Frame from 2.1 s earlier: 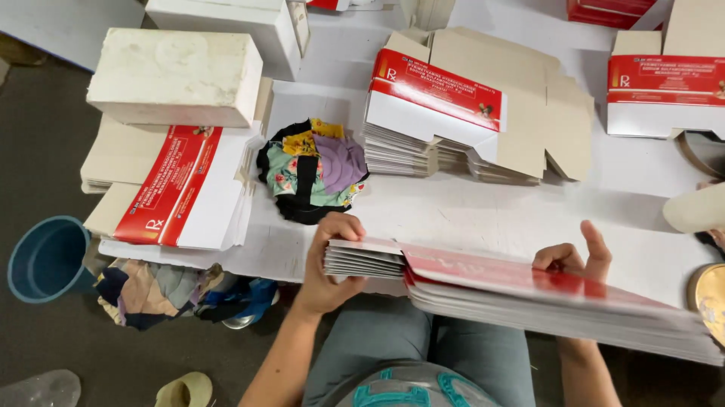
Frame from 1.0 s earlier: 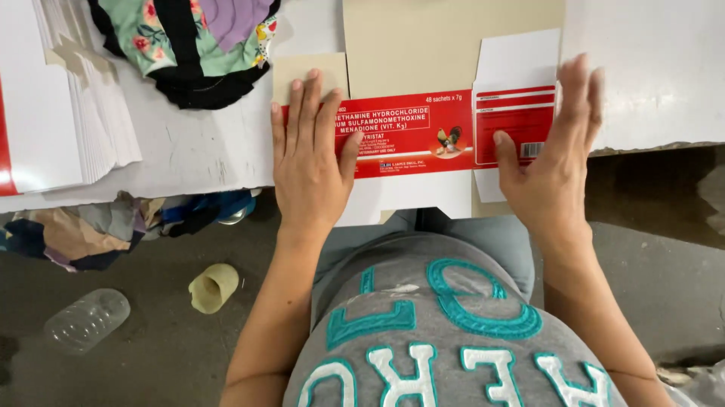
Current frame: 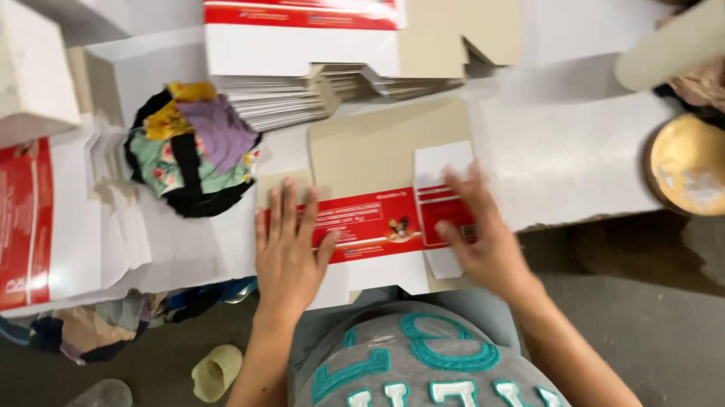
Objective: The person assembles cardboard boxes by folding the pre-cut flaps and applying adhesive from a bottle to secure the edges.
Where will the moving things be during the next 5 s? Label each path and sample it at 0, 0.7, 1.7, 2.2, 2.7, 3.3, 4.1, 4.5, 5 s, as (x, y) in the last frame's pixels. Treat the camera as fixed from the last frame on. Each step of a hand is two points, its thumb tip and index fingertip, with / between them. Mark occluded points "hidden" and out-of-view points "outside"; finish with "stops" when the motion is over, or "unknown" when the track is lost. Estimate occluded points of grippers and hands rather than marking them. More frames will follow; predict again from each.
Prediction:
white glue bottle: (674, 51) (669, 224) outside outside outside (686, 168) (704, 173) (709, 164) (721, 164)
left hand: (339, 233)/(314, 188) (582, 188)/(602, 173) (659, 113)/(674, 62) outside (579, 100)/(572, 119) (593, 128)/(587, 136) (594, 133)/(588, 139) stops
right hand: (454, 215)/(489, 159) (620, 242)/(678, 196) unknown

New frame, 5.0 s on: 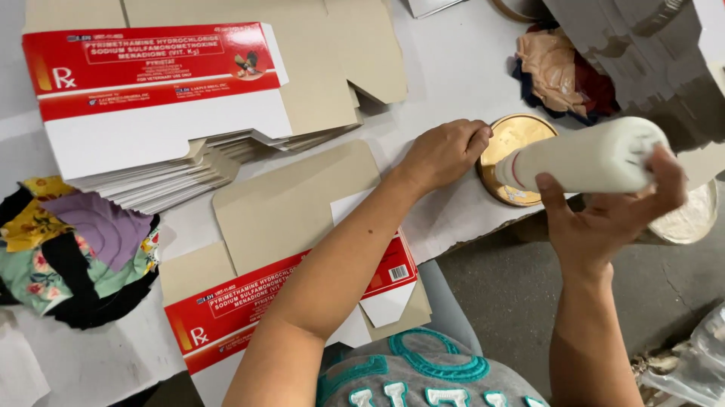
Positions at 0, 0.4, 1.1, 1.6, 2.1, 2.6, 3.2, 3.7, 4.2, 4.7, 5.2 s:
white glue bottle: (583, 159) (604, 173) (567, 171) (612, 178) (600, 175) (602, 175) (585, 167) (594, 167) (594, 172) (622, 159) (633, 163)
right hand: (544, 185)/(657, 168) (544, 191)/(665, 186) (531, 193)/(636, 190) (557, 191)/(697, 194) (549, 191)/(671, 194) (543, 194)/(654, 188) (536, 188)/(643, 178) (540, 190)/(648, 181) (551, 188)/(685, 195) (552, 177)/(673, 162) (577, 180)/(723, 185)

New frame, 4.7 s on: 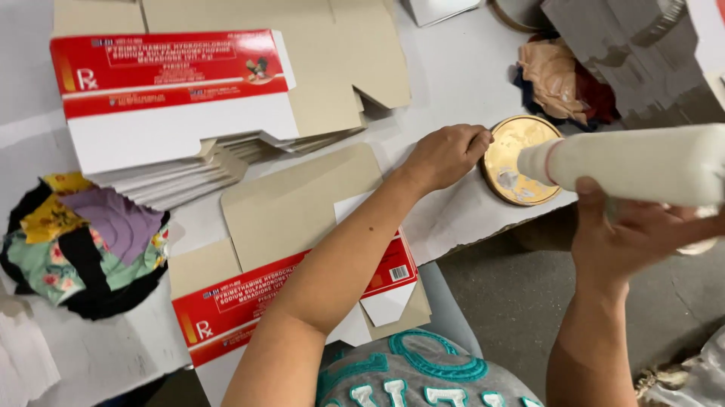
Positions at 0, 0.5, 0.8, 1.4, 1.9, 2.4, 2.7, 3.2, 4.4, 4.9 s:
white glue bottle: (629, 164) (639, 167) (612, 159) (630, 163) (620, 173) (622, 175) (627, 178) (629, 200) (619, 33) hidden
green bottle cap: hidden hidden hidden hidden hidden (508, 154) (523, 145) (566, 122) outside hidden
left hand: (487, 135)/(484, 144) (488, 136)/(487, 142) (489, 136)/(488, 144) (489, 134)/(486, 142) (486, 134)/(488, 123) (510, 141)/(527, 133) (522, 136)/(534, 133) (570, 140)/(569, 114) (552, 334)/(581, 203) (218, 318)/(230, 305)
right hand: (558, 181)/(682, 167) (583, 185)/outside (593, 180)/outside (611, 187)/outside (639, 189)/(680, 187) (658, 195)/(655, 182) (649, 200)/(689, 195) (642, 246)/(724, 246) (552, 80)/(646, 31) unknown

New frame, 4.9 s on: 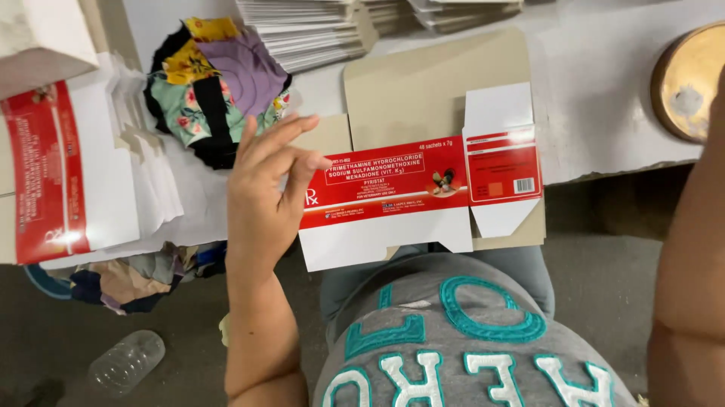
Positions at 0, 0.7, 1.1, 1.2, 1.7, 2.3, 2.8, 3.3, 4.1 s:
flat red and white carton blank: hidden hidden outside outside (412, 146) (428, 147) (423, 153) (414, 152) (416, 143)
left hand: (315, 151)/(324, 151) (362, 163)/(335, 111) (280, 158)/(237, 105) (243, 168)/(199, 117) (327, 163)/(293, 117) (342, 164)/(302, 120) (374, 157)/(370, 112) (425, 138)/(410, 124) (425, 133)/(415, 116)

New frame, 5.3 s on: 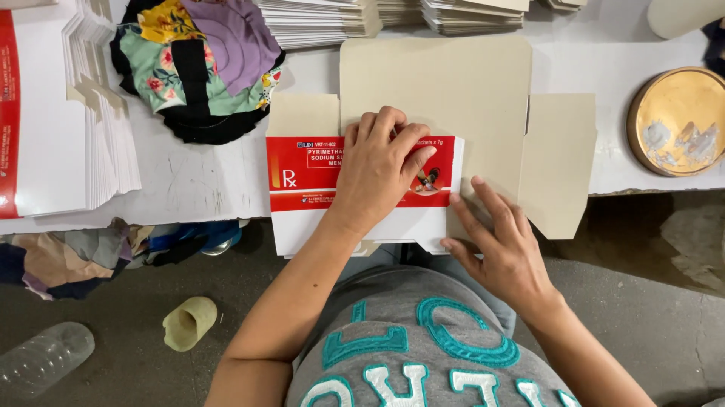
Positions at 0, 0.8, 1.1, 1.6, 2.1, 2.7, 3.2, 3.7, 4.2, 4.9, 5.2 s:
flat red and white carton blank: (431, 153) (432, 153) (431, 151) (433, 152) (404, 152) (412, 150) (413, 150) (413, 150) (408, 150) hidden hidden
flat red and white carton blank: outside outside outside outside outside outside outside outside outside (436, 152) (439, 157)
left hand: (434, 153)/(423, 135) (432, 149)/(422, 135) (437, 157)/(425, 135) (436, 160)/(425, 137) (435, 163)/(425, 122) (411, 188)/(381, 109) (415, 202)/(393, 118) (413, 205)/(394, 116) (458, 207)/(456, 137) (436, 179)/(427, 105) (365, 135)/(356, 82)
right hand: (442, 242)/(453, 198) (456, 252)/(465, 210) (557, 200)/(622, 166) (571, 195)/(640, 167) (464, 174)/(471, 128) (429, 230)/(494, 122) (428, 236)/(492, 124) (431, 226)/(481, 126) (482, 166)/(510, 96) (481, 234)/(470, 186) (465, 185)/(489, 119)

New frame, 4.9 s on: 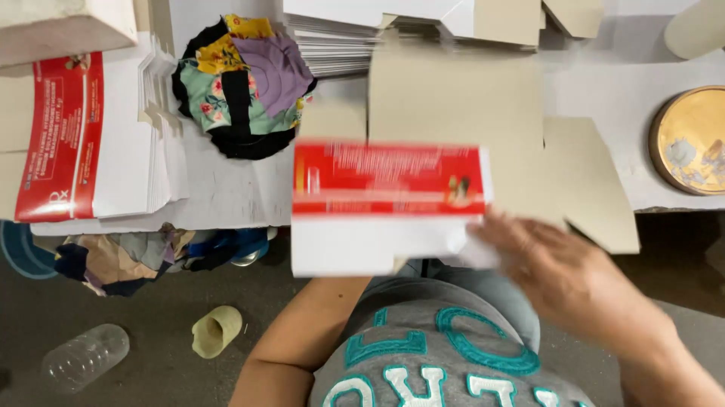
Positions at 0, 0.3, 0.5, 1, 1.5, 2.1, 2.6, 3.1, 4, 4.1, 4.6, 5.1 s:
left hand: (460, 192)/(452, 124) (394, 149)/(387, 103) (289, 123)/(290, 94) (383, 168)/(352, 121) (381, 161)/(366, 114) (474, 163)/(462, 143) (475, 158)/(464, 139) (473, 159)/(469, 138) (473, 161)/(464, 144) stops
right hand: (504, 246)/(492, 197) (489, 199)/(512, 136) (474, 197)/(505, 135) (463, 231)/(509, 139) (465, 224)/(510, 131) (656, 182)/outside (659, 183)/(691, 171) (513, 178)/(507, 151) (511, 232)/(489, 213) (511, 233)/(490, 213) (519, 213)/(506, 190) (554, 210)/(547, 185)

